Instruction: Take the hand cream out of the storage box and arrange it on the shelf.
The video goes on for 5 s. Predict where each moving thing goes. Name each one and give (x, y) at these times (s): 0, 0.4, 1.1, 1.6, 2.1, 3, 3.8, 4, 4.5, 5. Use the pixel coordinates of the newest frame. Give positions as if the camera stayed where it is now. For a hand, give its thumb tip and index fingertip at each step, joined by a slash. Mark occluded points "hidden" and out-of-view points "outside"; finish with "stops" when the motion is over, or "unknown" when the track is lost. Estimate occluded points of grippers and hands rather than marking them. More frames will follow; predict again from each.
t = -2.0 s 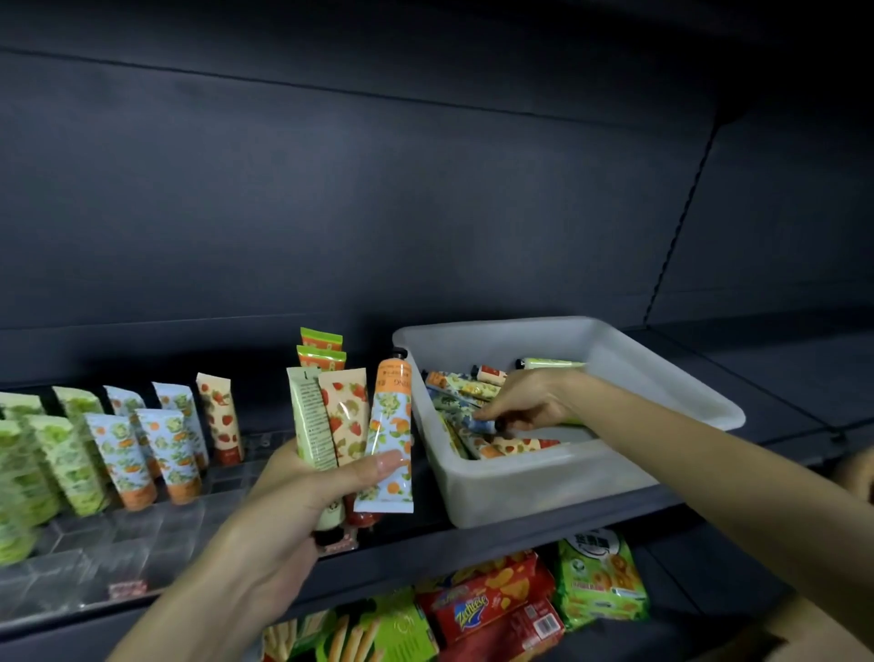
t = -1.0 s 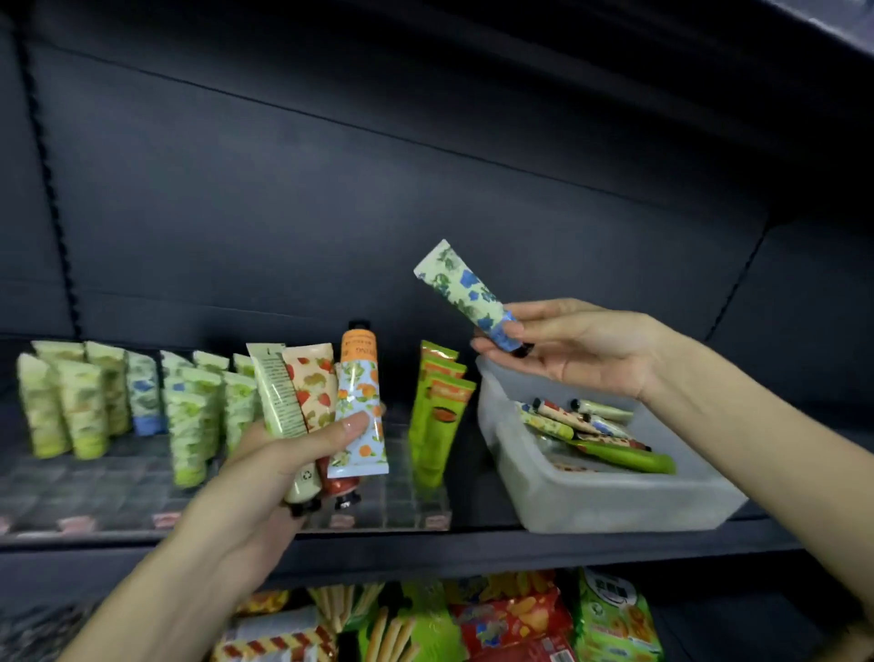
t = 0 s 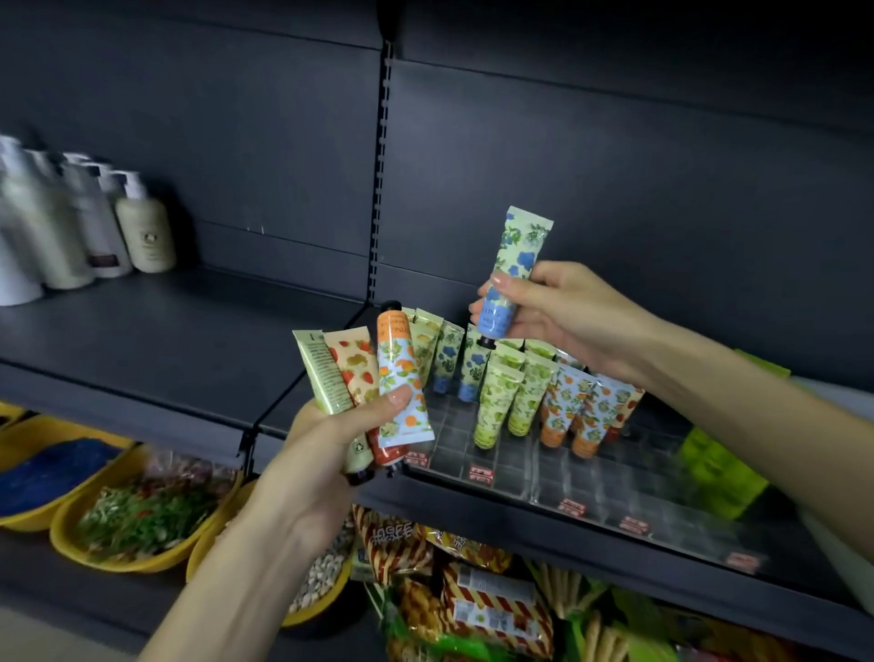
blue floral hand cream tube: (512, 273) (489, 293) (456, 353) (449, 360) (445, 367) stops
light blue orange-print hand cream tube: (400, 378) (375, 383) (366, 383) (356, 386) (356, 391) (355, 397) (345, 399) (362, 411) (489, 396) (674, 455)
strawberry-print hand cream tube: (359, 382) (336, 389) (327, 386) (318, 390) (318, 393) (316, 399) (305, 403) (320, 411) (444, 415) (508, 448)
pale green leaf-print hand cream tube: (332, 399) (310, 401) (300, 399) (290, 400) (290, 403) (288, 410) (275, 415) (291, 422) (409, 423) (471, 447)
left hand: (417, 403)/(404, 379) (393, 405)/(386, 382) (382, 401)/(377, 386) (371, 404)/(368, 388) (373, 410)/(369, 395) (373, 415)/(369, 399) (360, 419)/(356, 398) (376, 434)/(372, 411) (493, 429)/(490, 407) (537, 459)/(538, 445)
right hand: (492, 280)/(482, 293) (471, 300)/(477, 285) (447, 343)/(461, 333) (440, 347)/(459, 338) (437, 359)/(466, 343) (438, 361)/(465, 353) (439, 364)/(474, 349) (433, 332)/(446, 324) (467, 356)/(473, 381) (678, 477)/(628, 464)

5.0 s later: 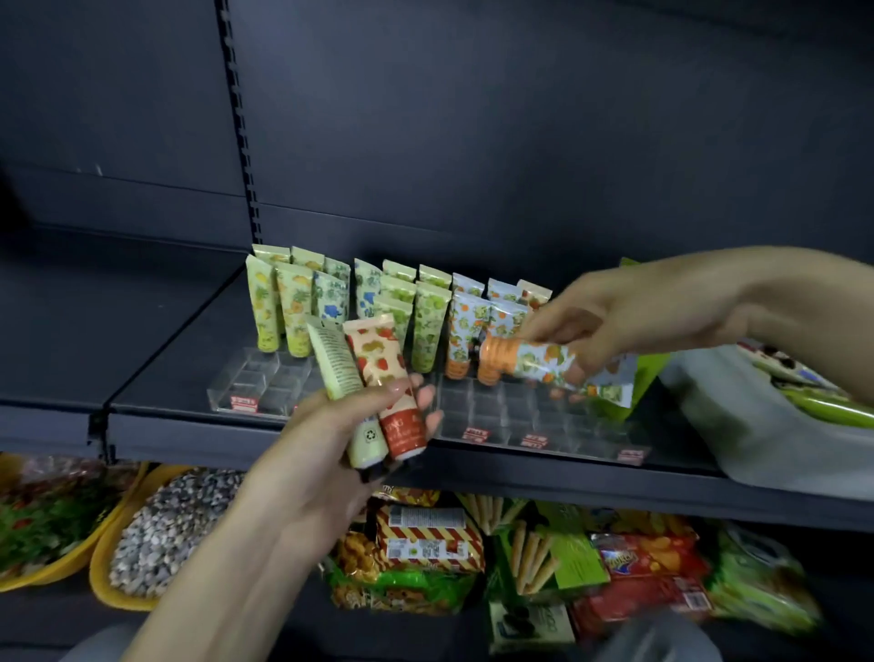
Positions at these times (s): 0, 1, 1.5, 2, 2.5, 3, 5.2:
light blue orange-print hand cream tube: (557, 366) (476, 349) (468, 355) (468, 356) (469, 349) stops
strawberry-print hand cream tube: (386, 385) (364, 407) (375, 408) (410, 413) (520, 424) (630, 293) (553, 330)
pale green leaf-print hand cream tube: (344, 389) (314, 435) (327, 444) (361, 440) (457, 431) (465, 362) (514, 351)
left hand: (413, 391)/(424, 377) (389, 431)/(388, 396) (389, 430)/(388, 413) (431, 443)/(421, 413) (525, 483)/(515, 452) (485, 353)/(475, 379) (525, 361)/(531, 348)
right hand: (561, 387)/(516, 382) (475, 346)/(487, 337) (469, 341)/(477, 323) (486, 322)/(492, 314) (535, 411)/(518, 396) (626, 269)/(638, 261) (584, 261)/(587, 259)

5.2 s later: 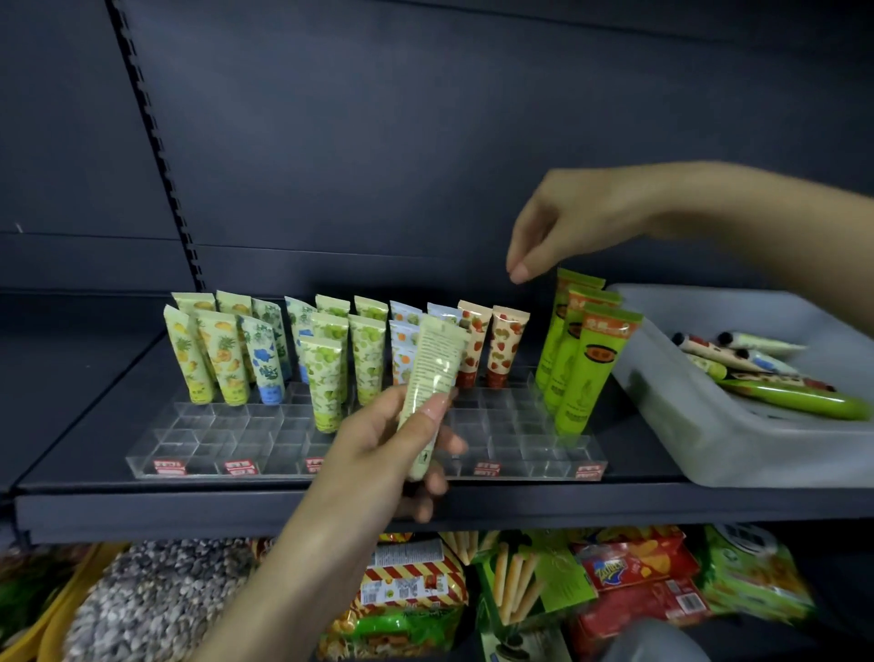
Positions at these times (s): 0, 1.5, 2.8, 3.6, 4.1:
pale green leaf-print hand cream tube: (430, 389) (334, 372) (327, 393) (471, 385) hidden
left hand: (445, 397)/(459, 379) (294, 488)/(285, 445) (274, 478)/(270, 435) (873, 362)/(783, 295) (832, 365)/(793, 308)
right hand: (508, 281)/(515, 278) (351, 355)/(366, 323) (340, 359)/(347, 339) (825, 363)/(787, 328) (828, 395)/(816, 385)

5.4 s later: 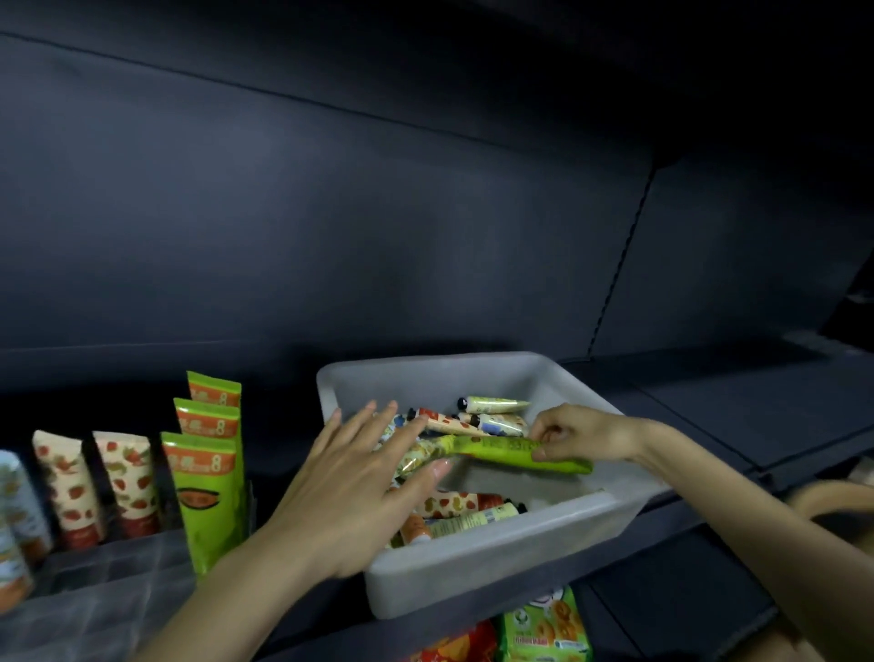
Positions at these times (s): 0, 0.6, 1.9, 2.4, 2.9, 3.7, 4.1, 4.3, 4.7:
large lime green tube: (516, 453) (414, 411) (305, 533) (307, 516) (309, 507) (263, 550) (230, 570) stops
strawberry-print hand cream tube: (457, 504) (457, 504) (446, 499) (472, 420) (355, 459) (288, 510) (266, 526) stops
light blue orange-print hand cream tube: (411, 527) (411, 527) (411, 527) (411, 527) (411, 527) (411, 527) (411, 527) (411, 527) (393, 504)
left hand: (445, 456)/(435, 394) (393, 358)/(416, 362) (335, 447)/(361, 428) (326, 428)/(352, 414) (319, 421)/(346, 405) (314, 468)/(333, 442) (289, 482)/(310, 452) (288, 480)/(304, 454) (292, 481)/(304, 461)
right hand: (530, 453)/(530, 451) (428, 428)/(423, 415) (466, 499)/(469, 496) (488, 437)/(485, 433) (386, 491)/(373, 475) (325, 548)/(339, 531) (417, 451)/(431, 471) (379, 471)/(405, 494) (380, 480)/(401, 489)

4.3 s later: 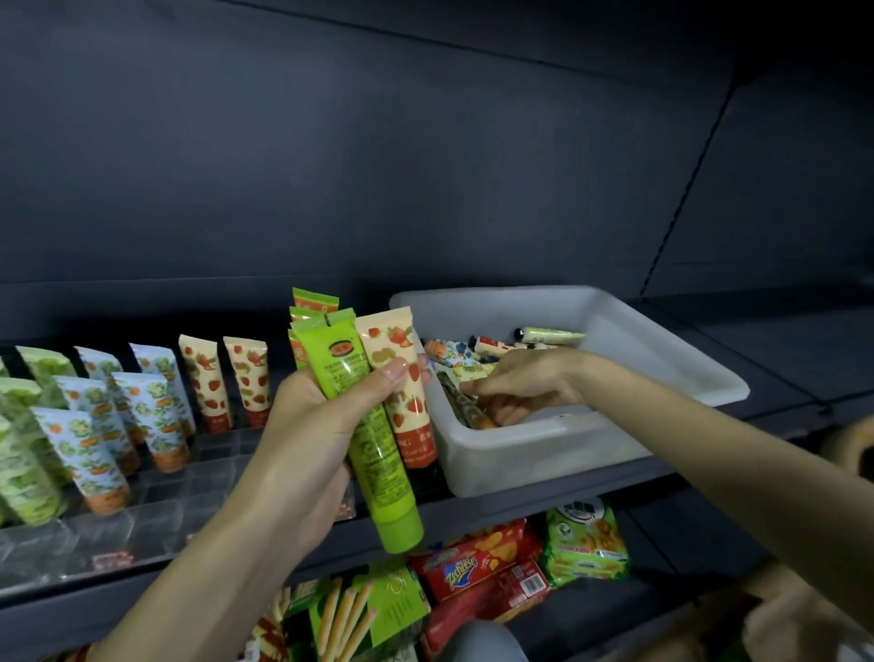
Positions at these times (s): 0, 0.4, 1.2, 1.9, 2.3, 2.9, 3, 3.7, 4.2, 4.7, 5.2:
large lime green tube: (363, 430) (365, 432) (373, 441) (399, 445) (416, 450) (393, 441) (373, 445) (340, 447) (351, 453) (330, 456) (205, 506)
strawberry-print hand cream tube: (400, 386) (401, 390) (390, 384) (418, 392) (454, 446) hidden hidden hidden hidden hidden hidden
light blue orange-print hand cream tube: (468, 407) (472, 408) (484, 335) (424, 374) (421, 387) (409, 384) (398, 391) (382, 388) (387, 396) (343, 400) (129, 463)
yellow-green fruit-print hand cream tube: hidden hidden hidden hidden hidden hidden hidden (469, 406) (472, 401) (487, 373) (312, 331)
left hand: (404, 367)/(414, 349) (407, 368)/(415, 353) (385, 354)/(405, 359) (419, 351)/(431, 345) (434, 356)/(449, 359) (428, 358)/(442, 344) (411, 359)/(434, 347) (373, 368)/(373, 351) (387, 375)/(395, 353) (374, 370)/(384, 345) (239, 395)/(280, 369)
right hand: (454, 386)/(475, 409) (453, 395)/(470, 406) (471, 328)/(483, 331) (473, 396)/(462, 367) (469, 404)/(460, 389) (511, 372)/(502, 363) (515, 341)/(519, 337) unknown

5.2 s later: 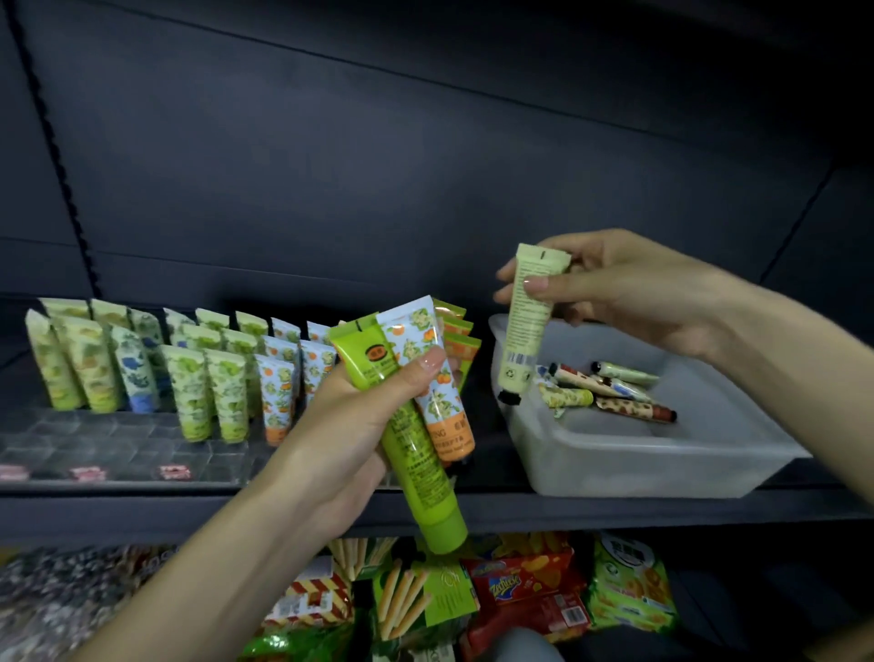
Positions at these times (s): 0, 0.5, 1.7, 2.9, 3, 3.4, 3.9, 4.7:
large lime green tube: (403, 433) outside outside outside outside outside (14, 563) (83, 569)
light blue orange-print hand cream tube: (429, 378) (33, 416) outside outside outside outside (47, 489) (323, 373)
yellow-green fruit-print hand cream tube: (529, 321) (104, 361) outside outside outside outside stops
left hand: (443, 360)/(451, 351) (29, 394)/(89, 371) outside outside outside outside (39, 462)/(106, 454) (132, 466)/(166, 450)
right hand: (525, 287)/(502, 281) (178, 302)/(171, 307) outside/(24, 341) outside/(2, 366) outside/(1, 357) outside (8, 531)/(79, 515) (309, 384)/(311, 372)

